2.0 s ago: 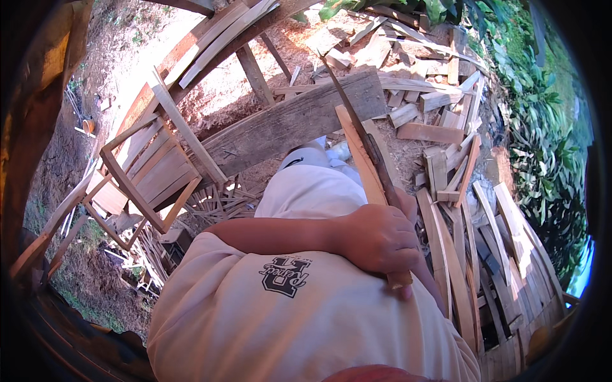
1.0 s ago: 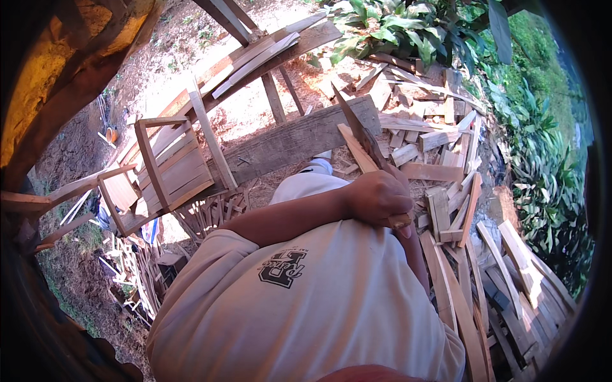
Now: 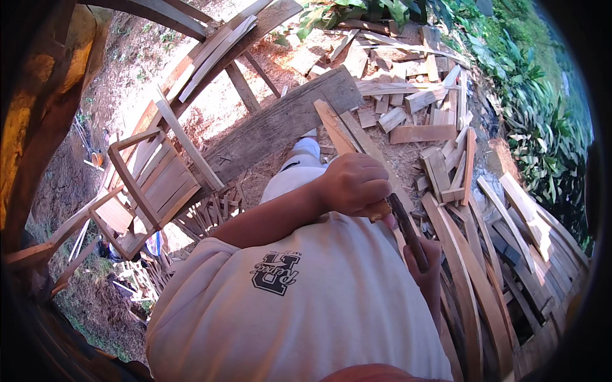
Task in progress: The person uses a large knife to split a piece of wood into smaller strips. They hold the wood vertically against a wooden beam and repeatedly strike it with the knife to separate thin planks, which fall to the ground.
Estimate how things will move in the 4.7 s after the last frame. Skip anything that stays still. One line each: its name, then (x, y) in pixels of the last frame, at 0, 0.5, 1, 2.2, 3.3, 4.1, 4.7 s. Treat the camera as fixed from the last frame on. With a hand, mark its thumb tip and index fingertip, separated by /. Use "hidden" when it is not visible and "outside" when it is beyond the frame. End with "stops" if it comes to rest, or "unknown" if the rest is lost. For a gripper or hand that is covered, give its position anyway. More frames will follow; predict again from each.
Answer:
hand saw with wooden handle: (396, 205) (393, 209) (406, 241) (337, 113) (393, 196) (388, 210) (401, 194)
long light wooden strip: (346, 146) (341, 143) (343, 140) (328, 111) (364, 173) (353, 108) (318, 83)
left hand: (390, 224)/(373, 193) (386, 217)/(368, 192) (394, 216)/(377, 197) (392, 190)/(416, 160) (390, 171)/(387, 162) (332, 67)/(322, 73) (276, 40)/(289, 55)
right hand: (410, 249)/(414, 256) (406, 266)/(413, 256) (396, 246)/(403, 235) (372, 190)/(376, 180) (384, 195)/(386, 196) (396, 251)/(394, 252) (397, 255)/(395, 252)

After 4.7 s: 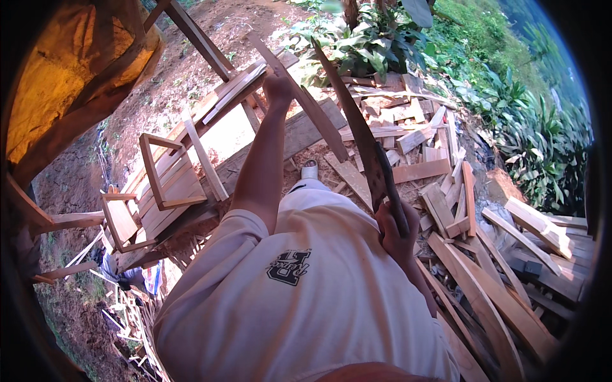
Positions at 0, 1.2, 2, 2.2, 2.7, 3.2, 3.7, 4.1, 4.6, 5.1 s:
hand saw with wooden handle: (364, 139) (361, 130) (374, 132) (376, 133) (367, 129) (347, 123) (334, 123) (327, 126) (328, 133) (323, 120)
long light wooden strip: (301, 94) (315, 85) (293, 102) (293, 103) (295, 107) (295, 101) (304, 102) (307, 104) stops
left hand: (273, 67)/(283, 81) (306, 52)/(303, 63) (287, 88)/(288, 94) (287, 89)/(288, 98) (292, 107)/(290, 111) (299, 131)/(288, 124) (308, 109)/(297, 101) (308, 108)/(299, 103) (309, 107)/(305, 111) (309, 108)/(305, 111)
right hand: (381, 208)/(379, 208) (371, 165)/(371, 174) (381, 174)/(378, 183) (380, 174)/(375, 183) (373, 165)/(371, 174) (359, 169)/(369, 170) (347, 158)/(353, 163) (341, 159)/(344, 165) (340, 168)/(342, 173) (336, 152)/(338, 158)

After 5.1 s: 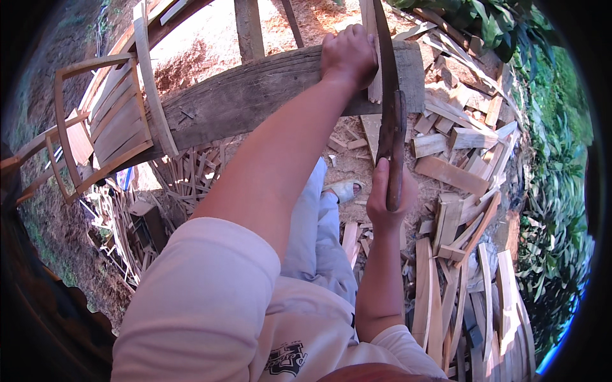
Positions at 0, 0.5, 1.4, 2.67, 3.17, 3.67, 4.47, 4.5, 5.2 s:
hand saw with wooden handle: (389, 86) (390, 121) (390, 81) (390, 119) (385, 87) (386, 136) (390, 78) (390, 86) (397, 116)
long light wooden strip: (371, 33) (373, 37) (375, 37) (373, 38) (373, 45) (372, 48) (373, 42) stops
right hand: (382, 165)/(379, 176) (373, 201)/(369, 203) (378, 154)/(375, 166) (375, 209)/(372, 210) (371, 155)/(370, 166) (371, 225)/(372, 229) (383, 150)/(382, 162) (381, 160)/(380, 171) (386, 208)/(383, 215)

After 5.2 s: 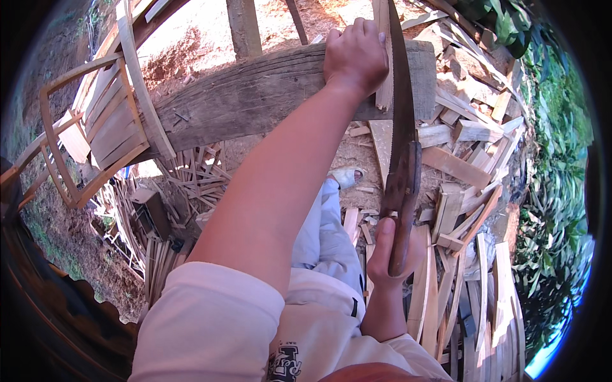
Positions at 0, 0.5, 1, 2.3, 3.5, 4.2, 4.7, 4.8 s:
hand saw with wooden handle: (404, 124) (410, 59) (403, 49) (401, 84) (405, 129) (406, 68) stops
long light wooden strip: (383, 33) (383, 32) (381, 30) (383, 49) (389, 56) (386, 55) stops
left hand: (380, 38)/(370, 34) (380, 37)/(370, 34) (378, 36)/(368, 33) (378, 4)/(365, 17) (381, 11)/(371, 19) (380, 9)/(370, 17) (376, 4)/(369, 14) (377, 4)/(370, 15)
right hand: (385, 220)/(382, 226) (410, 138)/(405, 151) (399, 116)/(395, 136) (384, 163)/(380, 177) (388, 225)/(385, 232) (398, 148)/(394, 159) (397, 137)/(394, 148) (400, 136)/(397, 148)

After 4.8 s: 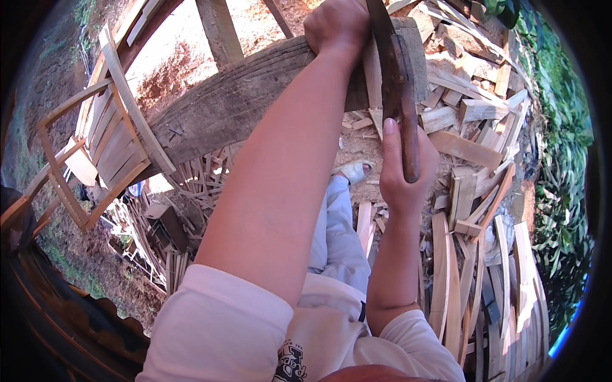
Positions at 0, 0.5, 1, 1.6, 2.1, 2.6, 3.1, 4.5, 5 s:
hand saw with wooden handle: (389, 50) (401, 110) (397, 148) (407, 102) (398, 51) (391, 33) (376, 0) outside outside
long light wooden strip: (370, 46) (376, 48) (374, 52) (375, 51) (378, 51) (370, 35) (365, 10) (369, 4) (369, 11)
left hand: outside/(347, 2) outside/(352, 6) outside/(349, 5) outside/(350, 5) outside/(351, 4) outside/(345, 9) outside/(351, 15) outside/(361, 18) outside/(355, 7)
right hand: (391, 123)/(390, 136) (394, 200)/(391, 205) (387, 242)/(384, 236) (404, 188)/(401, 182) (399, 119)/(398, 126) (403, 93)/(405, 123) (396, 34)/(399, 62) (406, 47)/(406, 68) (395, 48)/(394, 67)

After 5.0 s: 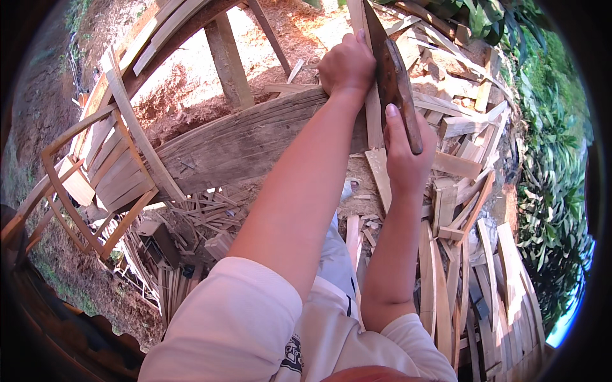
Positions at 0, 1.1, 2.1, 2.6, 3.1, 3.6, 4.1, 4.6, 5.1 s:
hand saw with wooden handle: (385, 59) (395, 114) (391, 97) (388, 63) (392, 70) (393, 71) (392, 82) (388, 90) (381, 137)
left hand: (359, 32)/(354, 50) (358, 27)/(353, 44) (361, 17)/(358, 36) (356, 17)/(355, 37) (358, 15)/(358, 35) (364, 16)/(366, 34) (369, 28)/(365, 46) (368, 24)/(362, 39) (371, 26)/(363, 38)
right hand: (392, 107)/(389, 122) (397, 205)/(398, 207) (392, 164)/(389, 178) (386, 122)/(385, 138) (389, 124)/(387, 136) (392, 128)/(387, 136) (384, 149)/(382, 159) (365, 161)/(362, 170) (360, 222)/(359, 225)

